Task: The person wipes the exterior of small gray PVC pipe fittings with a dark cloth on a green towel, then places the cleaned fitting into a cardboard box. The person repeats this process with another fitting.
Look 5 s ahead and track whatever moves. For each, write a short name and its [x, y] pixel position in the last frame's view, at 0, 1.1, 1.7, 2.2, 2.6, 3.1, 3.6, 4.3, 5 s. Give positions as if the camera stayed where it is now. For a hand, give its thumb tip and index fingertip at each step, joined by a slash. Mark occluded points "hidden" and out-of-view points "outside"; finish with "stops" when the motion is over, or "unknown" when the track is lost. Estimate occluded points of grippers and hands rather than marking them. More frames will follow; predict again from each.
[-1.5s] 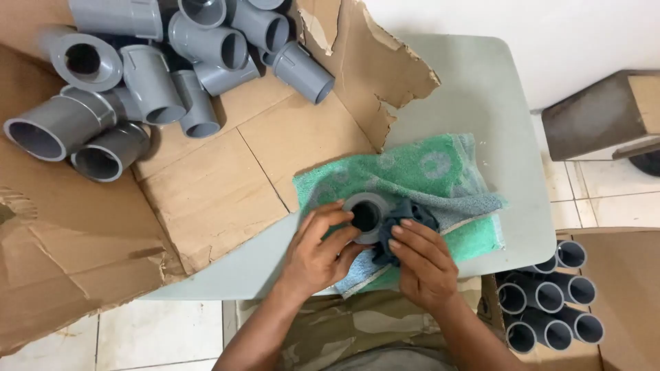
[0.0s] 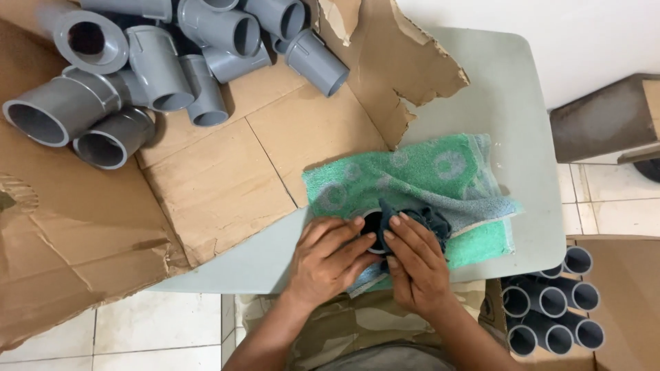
left hand: [382, 256]/[371, 237] [368, 250]/[371, 254] [366, 244]/[378, 241] [375, 256]/[377, 241] [382, 255]/[384, 249] [383, 253]/[380, 252] [375, 255]/[375, 238] [366, 253]/[369, 246] [373, 250]/[373, 245]
right hand: [395, 259]/[387, 235] [398, 270]/[392, 236] [394, 266]/[392, 235] [394, 267]/[393, 236] [397, 264]/[397, 233] [393, 267]/[396, 234] [394, 268]/[395, 235] [385, 277]/[387, 241] [386, 264]/[389, 222]

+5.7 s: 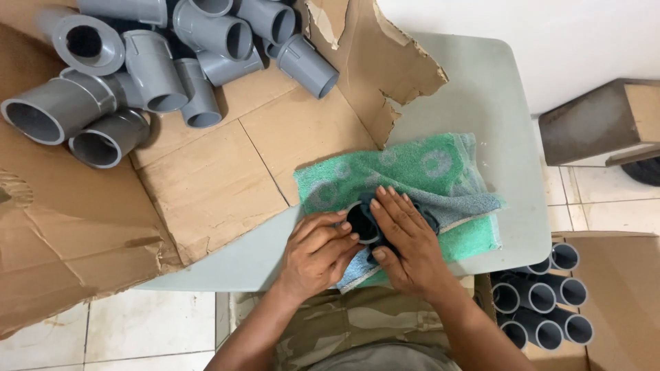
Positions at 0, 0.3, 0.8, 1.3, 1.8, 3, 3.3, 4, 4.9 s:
left hand: [363, 246]/[356, 240] [361, 245]/[356, 242] [342, 246]/[326, 218] [363, 246]/[358, 222] [375, 259]/[352, 231] [375, 236]/[360, 209] [378, 238]/[359, 208] [386, 249]/[361, 211] [386, 244]/[356, 206]
right hand: [377, 250]/[373, 204] [368, 288]/[370, 241] [342, 272]/[342, 221] [392, 248]/[381, 228] [402, 223]/[403, 203] [386, 203]/[375, 178] stops

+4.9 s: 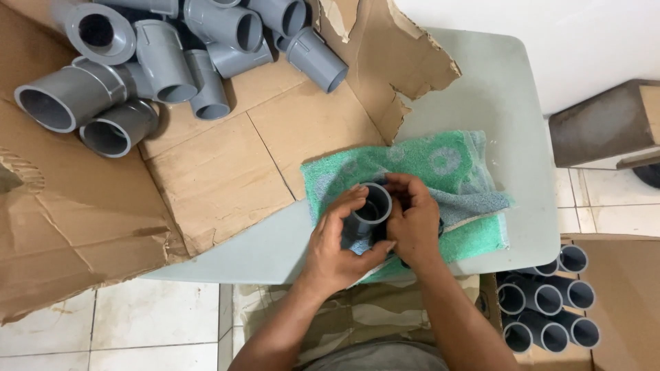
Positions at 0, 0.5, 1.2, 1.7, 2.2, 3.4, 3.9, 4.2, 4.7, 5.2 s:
gray PVC pipe fitting: [369, 209] [367, 207] [368, 209] [371, 212] [369, 215] [369, 202] [368, 205] [365, 201] [350, 194] [368, 211]
dark blue cloth: [404, 218] [403, 220] [404, 221] [399, 216] [395, 215] [389, 215] [386, 213] [386, 213] [405, 220] [402, 225]
left hand: [392, 241]/[363, 202] [392, 241]/[362, 199] [403, 240]/[364, 198] [377, 237]/[373, 212] [372, 232]/[370, 216] [365, 219]/[371, 220] [362, 216]/[368, 211] [371, 219]/[369, 210] [359, 213]/[345, 206] [381, 230]/[356, 219]
right hand: [394, 198]/[387, 176] [396, 195]/[384, 175] [395, 195]/[386, 176] [412, 194]/[411, 172] [393, 216]/[387, 200] [393, 202]/[387, 189] [389, 201]/[383, 189] [388, 200]/[383, 189] [385, 216]/[382, 206] [370, 239]/[392, 194]

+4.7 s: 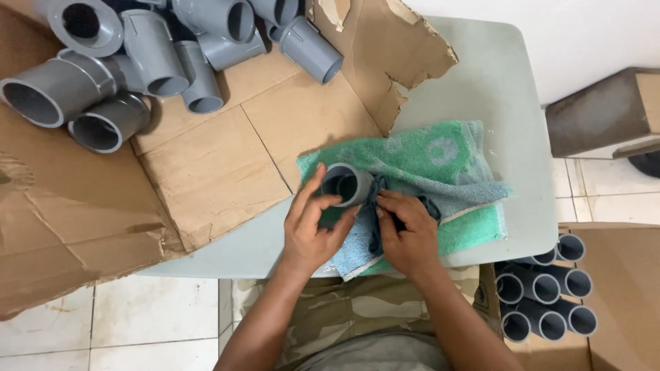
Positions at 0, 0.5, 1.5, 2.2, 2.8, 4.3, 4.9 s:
gray PVC pipe fitting: [345, 185] [362, 201] [632, 275] [630, 297] [602, 293] [557, 348] [540, 336]
left hand: [355, 205]/[340, 198] [377, 221]/[351, 211] [640, 296]/outside [631, 322]/outside [602, 324]/[636, 296] outside/[564, 364] [527, 365]/[549, 346]
right hand: [382, 208]/[379, 198] [366, 231]/[387, 184] [619, 291]/outside [616, 307]/[657, 295] [588, 308]/[629, 293] [552, 365]/[569, 343] [528, 340]/[549, 330]

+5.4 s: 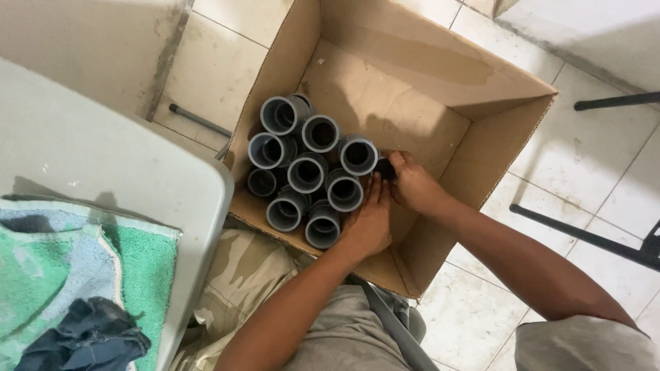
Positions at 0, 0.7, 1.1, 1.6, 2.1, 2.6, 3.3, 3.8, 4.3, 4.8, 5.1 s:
left hand: [381, 225]/[385, 181] [393, 241]/[391, 203] outside/[136, 361] outside outside outside outside outside outside outside outside
right hand: [388, 183]/[385, 153] [400, 196]/[393, 166] [171, 284]/[148, 267] [31, 332]/outside [53, 336]/[15, 336] [55, 330]/[13, 340] [53, 330]/[8, 338] [58, 326]/[15, 332] stops

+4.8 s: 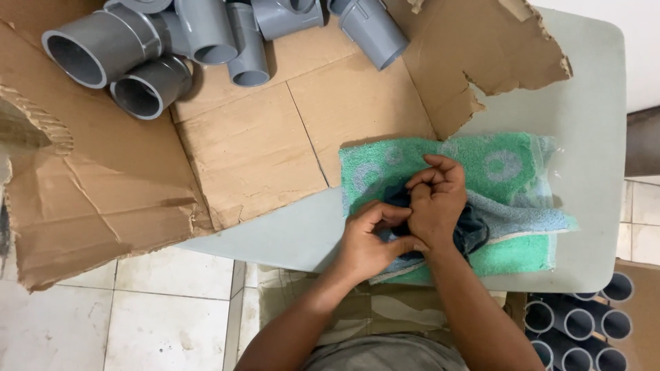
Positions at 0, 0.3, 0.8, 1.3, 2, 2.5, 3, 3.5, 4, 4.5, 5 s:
left hand: [424, 241]/[407, 210] [413, 221]/[406, 210] [414, 219]/[408, 208] [414, 218]/[408, 209] [402, 209]/[401, 199] [412, 217]/[403, 206] [413, 217]/[404, 205] [432, 245]/[411, 203] [424, 227]/[416, 201] [432, 229]/[418, 197] [377, 203]/[394, 193]
right hand: [425, 187]/[429, 160] [422, 187]/[427, 159] [423, 188]/[430, 158] [423, 188]/[430, 159] [423, 190]/[431, 158] [423, 188]/[430, 158] [422, 189]/[429, 157] [423, 189]/[431, 157] [422, 191]/[433, 156] [421, 191]/[438, 156] [409, 181]/[414, 162]

